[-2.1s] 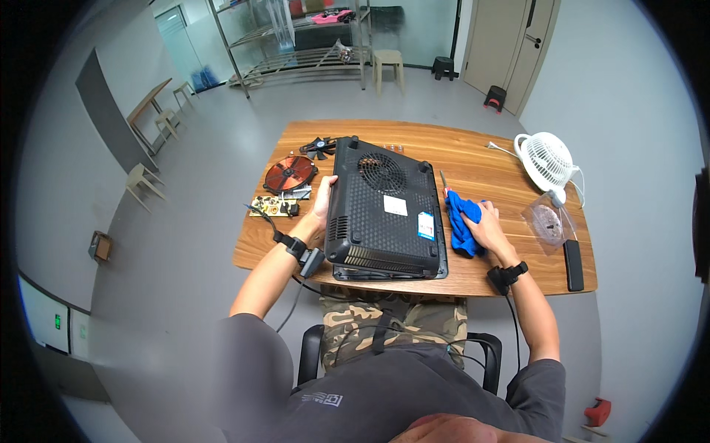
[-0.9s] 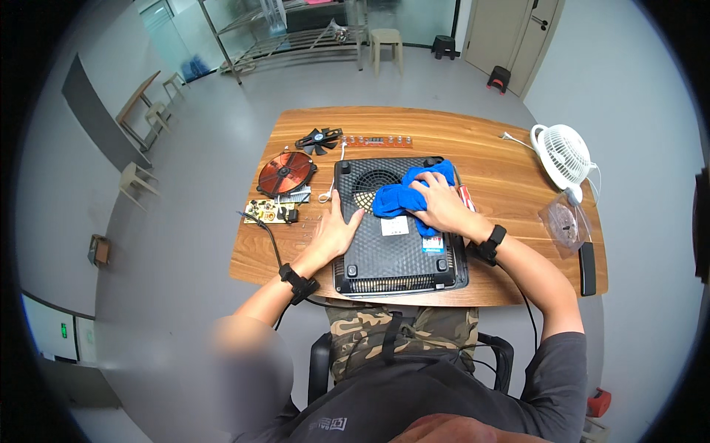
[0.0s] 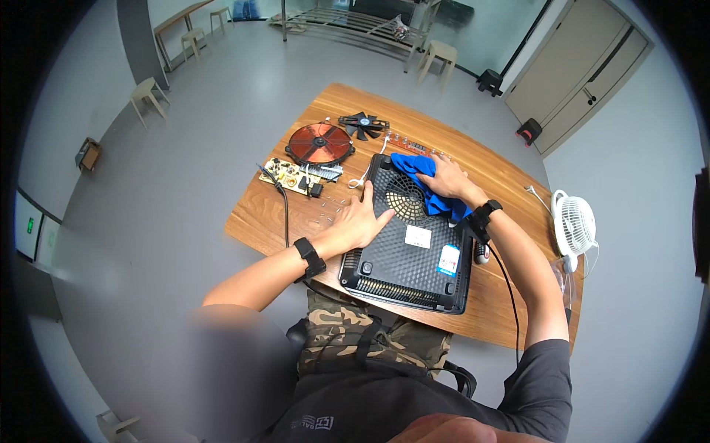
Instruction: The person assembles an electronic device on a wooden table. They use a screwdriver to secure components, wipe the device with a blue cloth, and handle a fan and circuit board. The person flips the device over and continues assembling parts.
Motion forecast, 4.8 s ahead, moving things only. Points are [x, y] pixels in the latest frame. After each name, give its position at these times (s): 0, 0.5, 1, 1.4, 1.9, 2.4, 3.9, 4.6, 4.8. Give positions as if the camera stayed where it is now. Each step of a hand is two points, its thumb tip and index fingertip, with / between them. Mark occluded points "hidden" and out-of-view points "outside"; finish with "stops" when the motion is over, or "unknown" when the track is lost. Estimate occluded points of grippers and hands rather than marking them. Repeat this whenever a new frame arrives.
blue cloth: [430, 186] [401, 170] [444, 181] [461, 194] [454, 209] [450, 262] [401, 267] [410, 270] [382, 272]
left hand: [391, 212]/[363, 181] [391, 213]/[363, 183] [391, 212]/[365, 184] [388, 211]/[363, 182] [385, 208]/[362, 181] [384, 206]/[361, 179] [387, 207]/[363, 180] [388, 207]/[362, 180] [372, 197]/[359, 178]
right hand: [417, 178]/[431, 155] [387, 153]/[380, 145] [443, 172]/[433, 158] [453, 185]/[456, 168] [451, 208]/[469, 187] [450, 280]/[456, 250] [389, 293]/[375, 281] [416, 304]/[397, 281] [376, 298]/[358, 286]

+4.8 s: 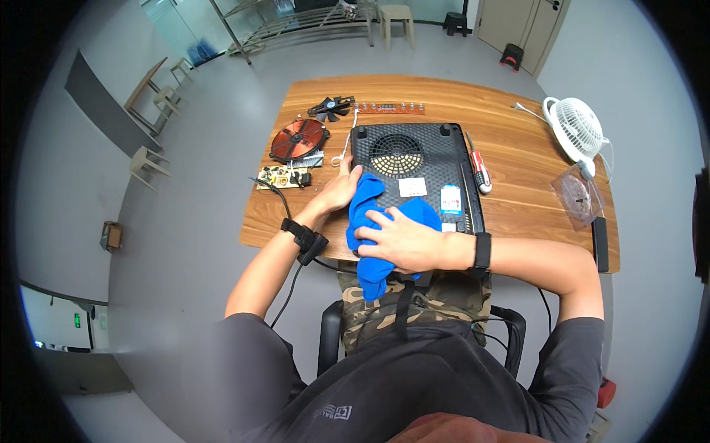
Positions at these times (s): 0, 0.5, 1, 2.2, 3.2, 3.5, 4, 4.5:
blue cloth: [384, 230] [378, 220] [403, 177] [346, 159] [368, 137] [370, 135] [381, 126] [370, 134]
left hand: [360, 166]/[346, 155] [360, 168]/[353, 163] [364, 168]/[358, 163] [352, 168]/[364, 177] [369, 192]/[357, 173] stops
right hand: [387, 257]/[364, 250] [394, 228]/[366, 220] [423, 172]/[400, 156] [363, 159]/[354, 147] [365, 135]/[360, 112] [362, 138]/[355, 120] [357, 130]/[358, 120] [364, 139]/[350, 120]

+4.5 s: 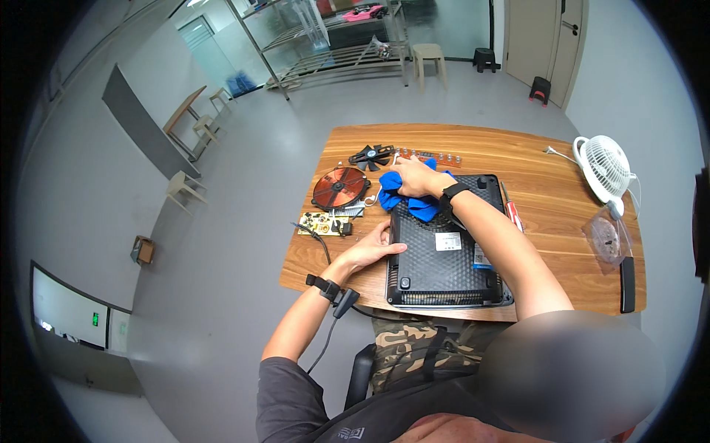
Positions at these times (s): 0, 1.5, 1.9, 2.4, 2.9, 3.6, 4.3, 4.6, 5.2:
black plastic cooker casing: [446, 240] [443, 242] [438, 238] [445, 239] [456, 228] [524, 215] [527, 212] [498, 210] [453, 237]
blue cloth: [408, 193] [475, 199] [506, 207] [556, 209] [590, 261] stops
left hand: [406, 247]/[396, 223] [400, 247]/[389, 224] [397, 242]/[386, 220] [403, 244]/[393, 222] [406, 195]/[403, 186] [482, 182]/[484, 178] [486, 221]/[474, 225] [443, 211]/[434, 214] [400, 220]/[389, 227]
right hand: [401, 190]/[387, 171] [444, 199]/[442, 176] [455, 186]/[453, 167] [533, 211]/[541, 187] [487, 163]/[501, 162] [509, 144]/[530, 160] [553, 141]/[570, 166] [545, 153]/[548, 173] [501, 208]/[509, 215]

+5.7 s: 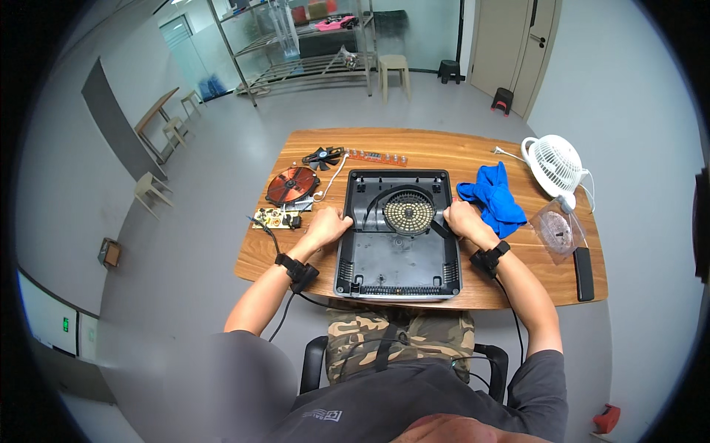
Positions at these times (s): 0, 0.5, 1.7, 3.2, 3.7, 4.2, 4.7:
left hand: [348, 219]/[339, 223] [350, 221]/[340, 225] [350, 220]/[341, 225] [351, 219]/[340, 223] [333, 211]/[322, 219] [276, 194]/[269, 199] [292, 187]/[280, 178]
right hand: [445, 212]/[453, 214] [450, 215]/[454, 219] [450, 217]/[454, 219] [450, 214]/[455, 218] [477, 184]/[484, 190] [477, 198]/[482, 185] [479, 198]/[484, 188]

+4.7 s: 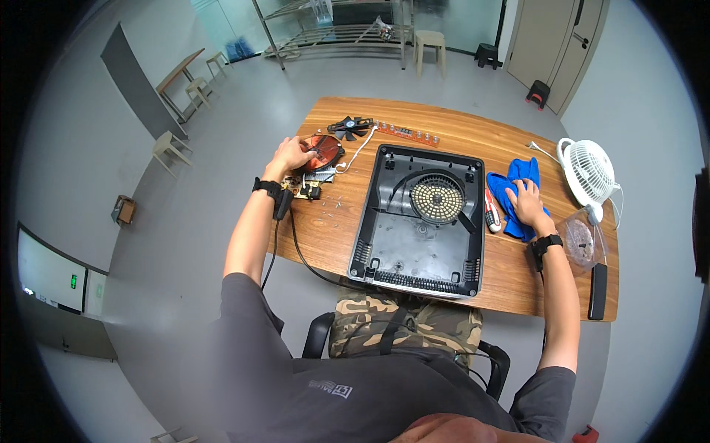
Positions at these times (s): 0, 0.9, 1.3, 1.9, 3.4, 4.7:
round copper induction coil: [318, 152] [318, 152] [318, 153] [318, 153] [350, 158] [440, 193]
main circuit board with heatsink and cord: [303, 189] [303, 189] [294, 187] [295, 185] [313, 217] [426, 254]
left hand: [316, 155]/[304, 144] [303, 151]/[289, 145] [294, 183]/[294, 172] [300, 203]/[301, 177] [304, 223]/[317, 190] [406, 260]/[409, 234]
right hand: [509, 193]/[516, 183] [509, 193]/[515, 183] [478, 142]/[484, 139] [342, 156]/[351, 154] [385, 142]/[384, 146] [470, 181]/[469, 187]

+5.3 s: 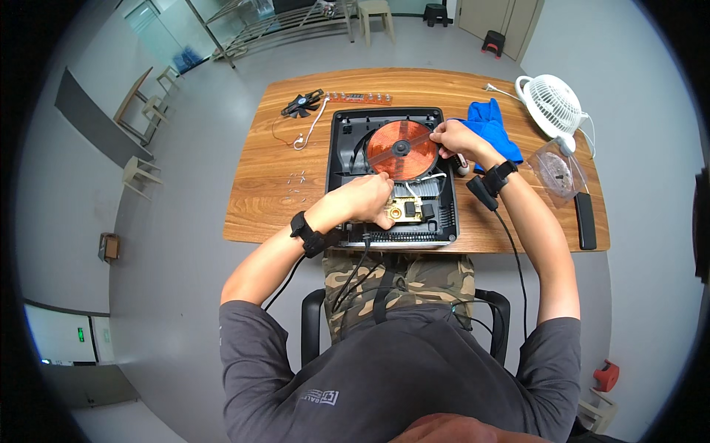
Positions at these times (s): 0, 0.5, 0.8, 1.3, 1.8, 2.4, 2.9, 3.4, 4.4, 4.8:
main circuit board with heatsink and cord: [401, 209] [401, 207] [399, 206] [397, 205] [387, 202] stops
red and white screwdriver: [461, 163] [461, 163] [461, 163] [461, 163] [456, 150] [466, 119] [441, 94] [357, 122] [324, 136] [322, 139]
small metal screw: hidden hidden hidden hidden hidden hidden hidden hidden [294, 174] [305, 163]
left hand: [387, 221]/[382, 195] [391, 221]/[387, 191] [389, 218]/[387, 188] [387, 215]/[387, 187] [350, 183]/[352, 176] [350, 213]/[365, 181] [354, 221]/[367, 184] [342, 199]/[346, 178] [294, 175]/[293, 172] [303, 169]/[300, 167]
right hand: [429, 134]/[431, 139] [426, 142]/[431, 127] [418, 144]/[418, 131] [468, 142]/[471, 140] [453, 158]/[463, 148] [467, 124]/[479, 128] [453, 103]/[459, 99] [372, 123]/[381, 113] [328, 141]/[339, 126] [331, 142]/[340, 127]

